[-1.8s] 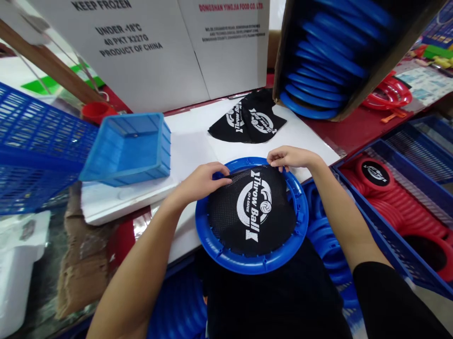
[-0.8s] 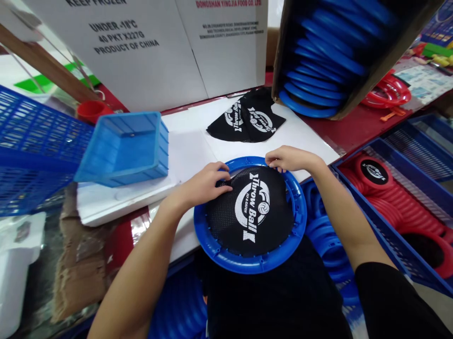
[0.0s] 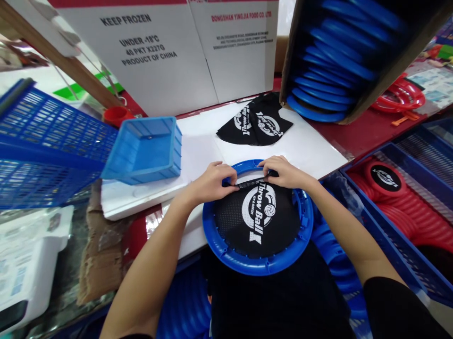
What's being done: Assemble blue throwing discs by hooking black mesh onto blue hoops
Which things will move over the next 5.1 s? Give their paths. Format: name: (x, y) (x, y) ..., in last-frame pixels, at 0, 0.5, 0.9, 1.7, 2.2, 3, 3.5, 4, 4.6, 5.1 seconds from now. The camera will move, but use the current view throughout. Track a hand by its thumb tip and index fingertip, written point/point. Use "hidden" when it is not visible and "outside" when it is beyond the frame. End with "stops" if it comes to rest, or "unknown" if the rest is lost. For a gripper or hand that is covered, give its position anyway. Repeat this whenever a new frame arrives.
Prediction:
left hand: (240, 188)/(232, 186) (236, 183)/(232, 183) (232, 177)/(231, 174) (239, 181)/(236, 181) (237, 178)/(232, 177) (229, 171)/(229, 174) stops
right hand: (265, 179)/(265, 178) (265, 174)/(266, 175) (265, 172)/(268, 173) (265, 173)/(266, 173) (267, 170)/(267, 170) (268, 168)/(267, 170) (268, 165)/(268, 167) (264, 164)/(264, 168) stops

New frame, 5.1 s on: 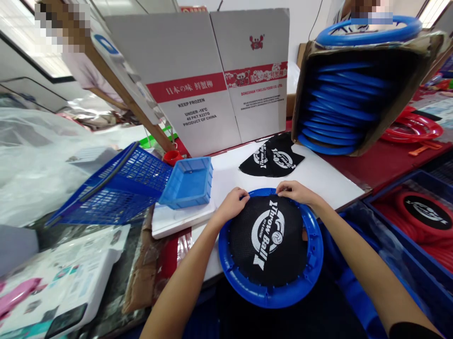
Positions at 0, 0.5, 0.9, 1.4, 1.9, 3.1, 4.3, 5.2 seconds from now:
blue hoop with black Throw Ball mesh: (270, 245) (271, 247) (270, 255) (268, 250) (268, 250) (268, 258) (270, 256) (269, 253)
left hand: (248, 197)/(250, 200) (252, 196)/(251, 201) (249, 199)/(252, 201) (257, 206)/(264, 203) (264, 218)/(264, 209) (262, 205)/(259, 208) (255, 206)/(254, 208) (249, 201)/(253, 201)
right hand: (278, 195)/(277, 195) (278, 194)/(278, 195) (275, 198)/(272, 203) (273, 207)/(270, 205) (271, 214)/(272, 211) (269, 201)/(268, 202) (265, 199)/(264, 201) (264, 197)/(265, 199)

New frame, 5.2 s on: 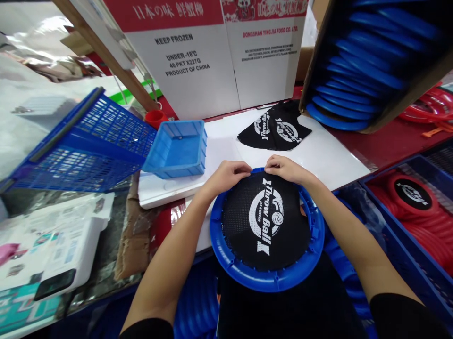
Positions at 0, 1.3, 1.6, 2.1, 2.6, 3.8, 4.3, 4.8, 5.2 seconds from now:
blue hoop with black Throw Ball mesh: (267, 226) (266, 226) (265, 226) (263, 224) (264, 211) (273, 215) stops
left hand: (249, 174)/(253, 174) (254, 172)/(259, 172) (253, 173)/(257, 173) (256, 177)/(257, 177) (238, 174)/(243, 164) (236, 185)/(241, 179) (233, 187)/(240, 182) (238, 180)/(240, 176) (242, 185)/(239, 183)
right hand: (265, 170)/(265, 173) (258, 174)/(257, 176) (257, 173)/(257, 175) (261, 171)/(260, 171) (299, 234)/(298, 205) (286, 201)/(284, 183) (285, 201)/(284, 184) (285, 201)/(284, 183) (286, 191)/(280, 181)

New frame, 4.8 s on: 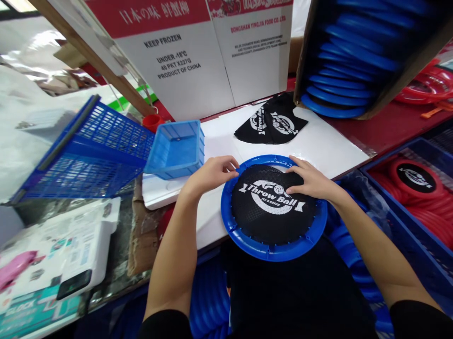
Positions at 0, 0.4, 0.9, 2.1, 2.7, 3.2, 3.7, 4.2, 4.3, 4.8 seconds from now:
blue hoop with black Throw Ball mesh: (274, 206) (274, 208) (281, 223) (275, 215) (273, 213) stops
left hand: (237, 175)/(239, 171) (242, 179)/(239, 178) (269, 201)/(264, 193) (249, 173)/(248, 177) (249, 168)/(251, 172) stops
right hand: (285, 192)/(283, 175) (285, 182)/(279, 174) (275, 189)/(271, 184) (271, 162)/(272, 164) stops

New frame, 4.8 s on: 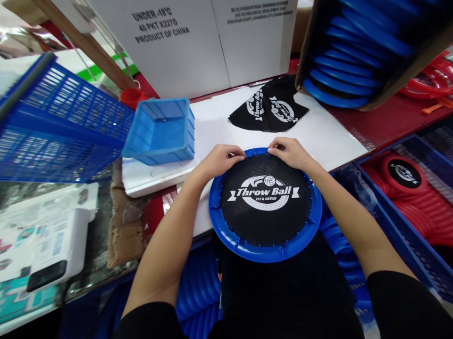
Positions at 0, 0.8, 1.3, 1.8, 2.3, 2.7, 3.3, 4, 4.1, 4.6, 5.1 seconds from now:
blue hoop with black Throw Ball mesh: (265, 202) (263, 202) (263, 205) (263, 208) (263, 206) (264, 206) (265, 207) (262, 205) (261, 205) (260, 209) (250, 200)
left hand: (242, 158)/(246, 160) (240, 157)/(244, 160) (258, 168)/(259, 163) (257, 168)/(254, 167) (256, 167)/(252, 167) (255, 168)/(251, 167) (247, 160)/(246, 161) (246, 155)/(247, 158) (245, 155)/(247, 158) (248, 154)/(251, 158) (242, 153)/(243, 157)
right hand: (268, 150)/(270, 153) (266, 151)/(271, 153) (272, 150)/(272, 151) (275, 155)/(279, 159) (276, 151)/(275, 154) (275, 154)/(277, 158) (254, 156)/(255, 159) (256, 153)/(255, 154) (255, 152)/(255, 154) (258, 152)/(256, 154) (270, 142)/(267, 142)

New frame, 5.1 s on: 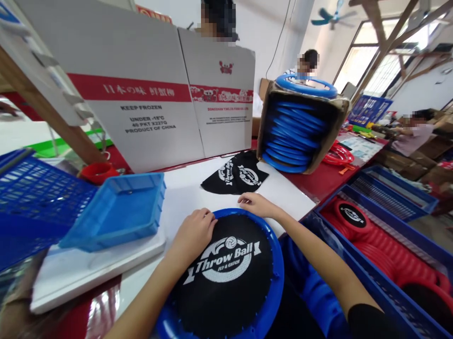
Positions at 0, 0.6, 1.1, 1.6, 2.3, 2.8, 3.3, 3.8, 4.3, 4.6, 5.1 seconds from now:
blue hoop with black Throw Ball mesh: (221, 275) (223, 258) (225, 275) (224, 262) (226, 263) (261, 278) (265, 281) (262, 288) (264, 283) (261, 253) (259, 245)
smooth blue cover ring: (306, 86) (304, 83) (288, 115) (292, 207) (253, 239) (274, 279) (272, 289) (264, 313) (266, 297) (262, 261) (260, 246)
left hand: (214, 218)/(214, 222) (201, 224)/(222, 214) (210, 223)/(220, 215) (212, 217)/(225, 204) (203, 338)/(200, 320) (289, 325)/(260, 281) (310, 319)/(271, 270) (314, 321)/(277, 276) (311, 328)/(282, 283) (279, 301)/(270, 287) (266, 288)/(255, 300)
right hand: (240, 205)/(238, 205) (304, 93)/(311, 85) (283, 140)/(292, 124) (303, 233)/(297, 218) (257, 268)/(239, 253) (317, 281)/(305, 269) (319, 308)/(302, 307) (323, 308)/(306, 303) (325, 315)/(314, 322) (300, 298)/(284, 307) (287, 293)/(276, 283)

